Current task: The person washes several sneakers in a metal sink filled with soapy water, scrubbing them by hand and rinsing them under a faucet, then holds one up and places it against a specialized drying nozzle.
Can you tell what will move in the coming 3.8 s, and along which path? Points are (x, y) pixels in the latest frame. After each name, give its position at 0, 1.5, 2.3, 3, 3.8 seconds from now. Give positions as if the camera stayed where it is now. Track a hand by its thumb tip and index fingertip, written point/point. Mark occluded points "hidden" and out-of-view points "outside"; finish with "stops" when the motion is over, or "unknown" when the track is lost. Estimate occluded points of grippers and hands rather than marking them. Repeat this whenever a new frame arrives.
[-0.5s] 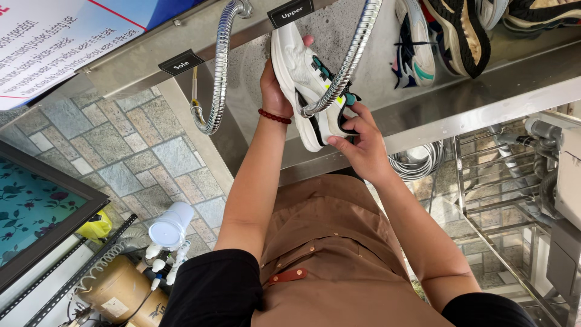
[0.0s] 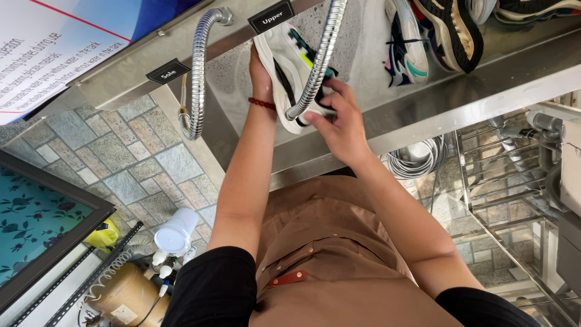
white sneaker with neon yellow and teal accents: (292, 77) (297, 107) (302, 105) (322, 94) (482, 51)
left hand: (259, 37)/(280, 27) (246, 78)/(279, 62) (288, 82)/(272, 62) (291, 66)/(320, 69) (362, 45)/(351, 69)
right hand: (308, 115)/(322, 105) (324, 144)/(329, 109) (325, 141)/(328, 106) (342, 111)/(348, 95) (415, 112)/(472, 103)

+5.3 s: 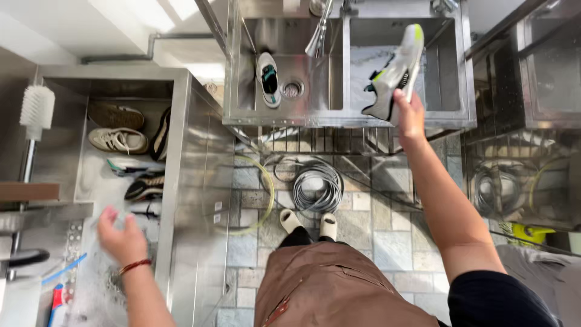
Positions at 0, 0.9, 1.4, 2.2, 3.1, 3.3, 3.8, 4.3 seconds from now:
white sneaker with neon yellow and teal accents: (397, 77) (382, 79) (383, 87) (387, 89) (388, 106) (394, 105) (399, 84) (408, 60)
left hand: (132, 216)/(112, 206) (342, 88)/(342, 79) (353, 80)/(353, 75) (391, 87)/(384, 94) (374, 93)/(372, 93) (382, 90)/(381, 91) (372, 86)/(369, 89) (286, 92)/(273, 83)
right hand: (397, 92)/(396, 89) (389, 79)/(394, 75) (383, 79)/(384, 84) (394, 93)/(394, 92) (394, 87)/(389, 93) (398, 82)/(391, 87) (394, 87)/(401, 83) (408, 79)/(419, 59)

